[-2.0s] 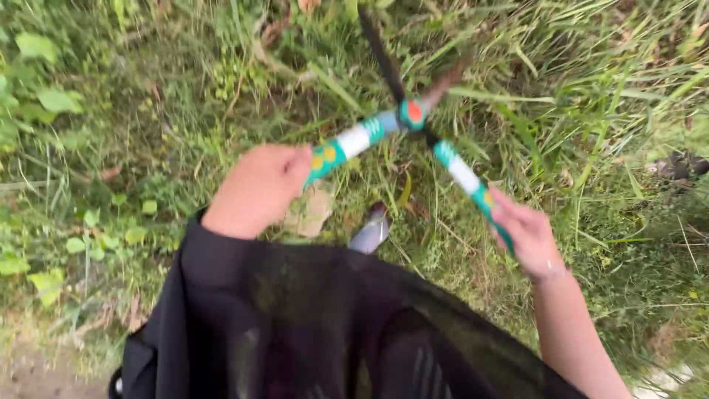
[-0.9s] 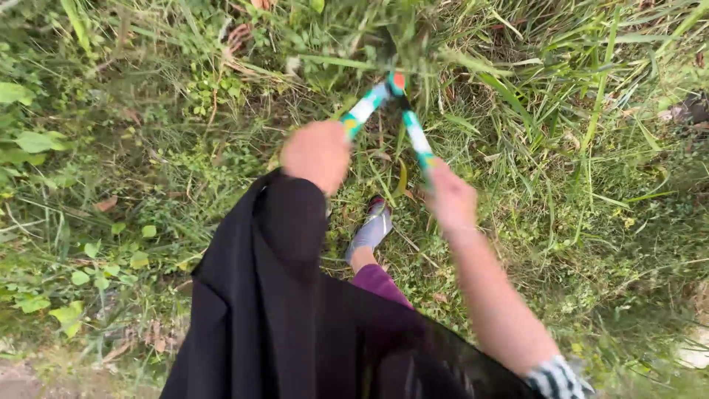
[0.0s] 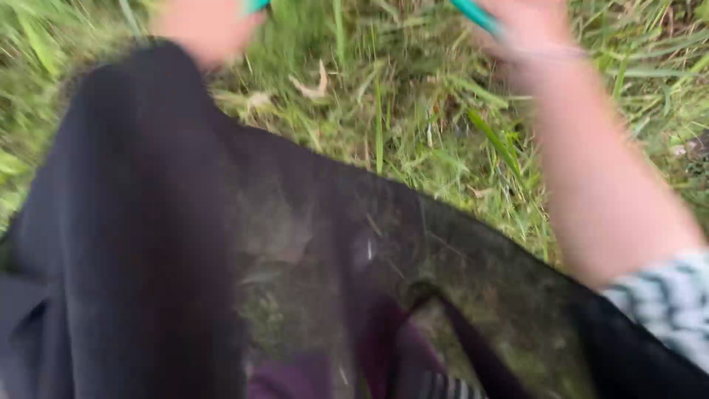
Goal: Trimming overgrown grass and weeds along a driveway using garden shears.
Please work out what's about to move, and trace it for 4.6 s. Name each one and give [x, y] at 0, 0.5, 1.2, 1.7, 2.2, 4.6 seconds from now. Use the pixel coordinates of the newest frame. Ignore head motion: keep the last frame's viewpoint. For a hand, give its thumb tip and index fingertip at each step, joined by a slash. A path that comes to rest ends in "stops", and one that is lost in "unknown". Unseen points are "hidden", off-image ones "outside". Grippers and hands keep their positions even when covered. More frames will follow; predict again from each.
green and white garden shears: [471, 9] [380, 10] outside outside [277, 15] outside
left hand: [253, 22]/[247, 23] [236, 26]/[235, 35] [90, 38]/[120, 52] unknown
right hand: [473, 10]/[465, 9] [491, 76]/[486, 64] [413, 24]/[408, 7] outside [295, 23]/[339, 3] outside

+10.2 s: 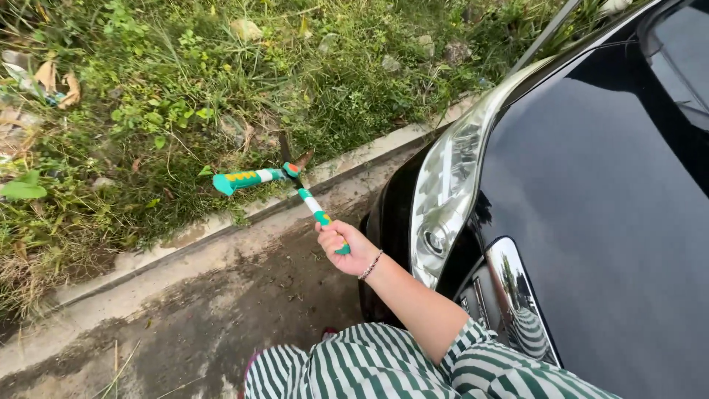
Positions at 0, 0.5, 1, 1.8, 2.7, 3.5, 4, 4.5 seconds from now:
green and white garden shears: [290, 173] [308, 131] [335, 71] [395, 30] outside [481, 5] [469, 12] [452, 9]
right hand: [327, 225]/[322, 225] [332, 178]/[328, 177] [344, 119]/[341, 117] [401, 67]/[399, 66] [467, 1]/[461, 10] [506, 11]/[509, 17] [493, 14]/[497, 20] [471, 17]/[470, 25]

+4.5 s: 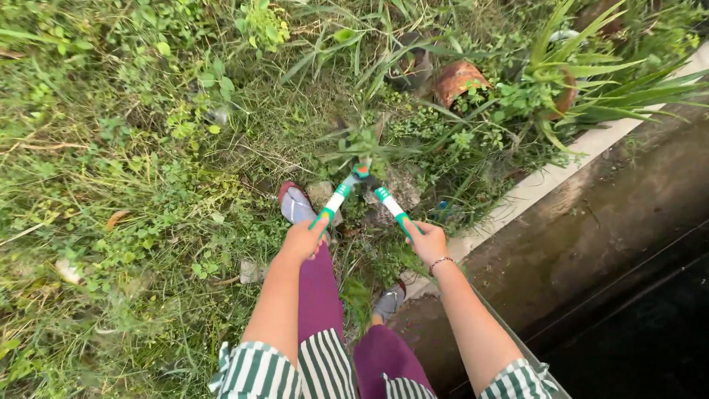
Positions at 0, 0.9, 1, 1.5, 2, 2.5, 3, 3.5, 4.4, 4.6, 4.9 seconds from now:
green and white garden shears: [362, 174] [389, 77] [391, 75] [380, 53] [269, 24] [302, 10] outside outside outside outside outside
left hand: [325, 221]/[322, 237] [362, 131]/[353, 143] [360, 123]/[350, 136] [363, 126]/[354, 134] [255, 95]/[259, 107] [206, 44]/[217, 67] [286, 9]/[278, 36] outside outside outside outside
right hand: [405, 225]/[405, 226] [408, 152]/[406, 151] [409, 148]/[405, 147] [404, 129]/[403, 126] [322, 86]/[329, 86] [399, 64]/[395, 68] [351, 27]/[356, 33] outside [512, 39]/[502, 44] outside/[496, 6] outside

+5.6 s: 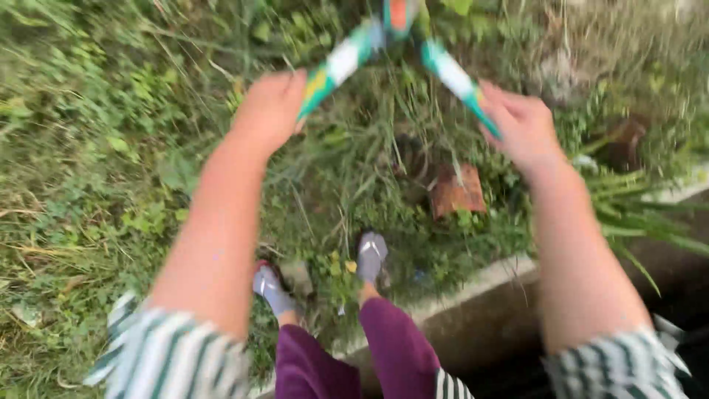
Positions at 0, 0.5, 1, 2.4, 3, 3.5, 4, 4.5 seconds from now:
green and white garden shears: [399, 19] [266, 15] [213, 100] outside hidden hidden hidden hidden
left hand: [304, 75]/[304, 76] [191, 73]/[203, 77] [102, 202]/[128, 213] outside outside unknown
right hand: [482, 95]/[476, 78] [343, 32]/[348, 10] [368, 189]/[368, 165] outside outside outside outside unknown

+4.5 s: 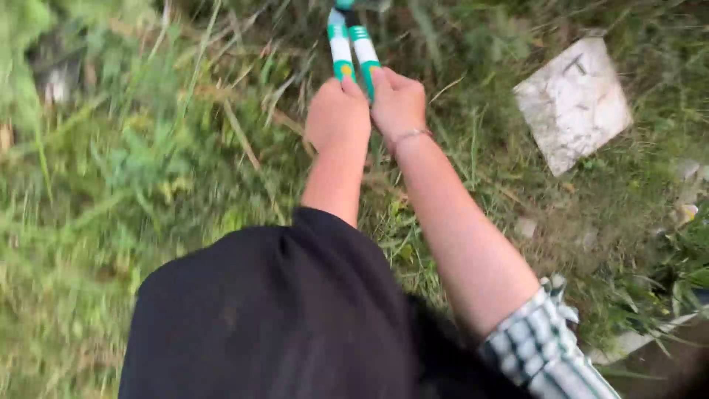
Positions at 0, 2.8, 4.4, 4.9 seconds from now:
green and white garden shears: [346, 11] outside outside outside
right hand: [377, 68]/[382, 62] outside outside outside

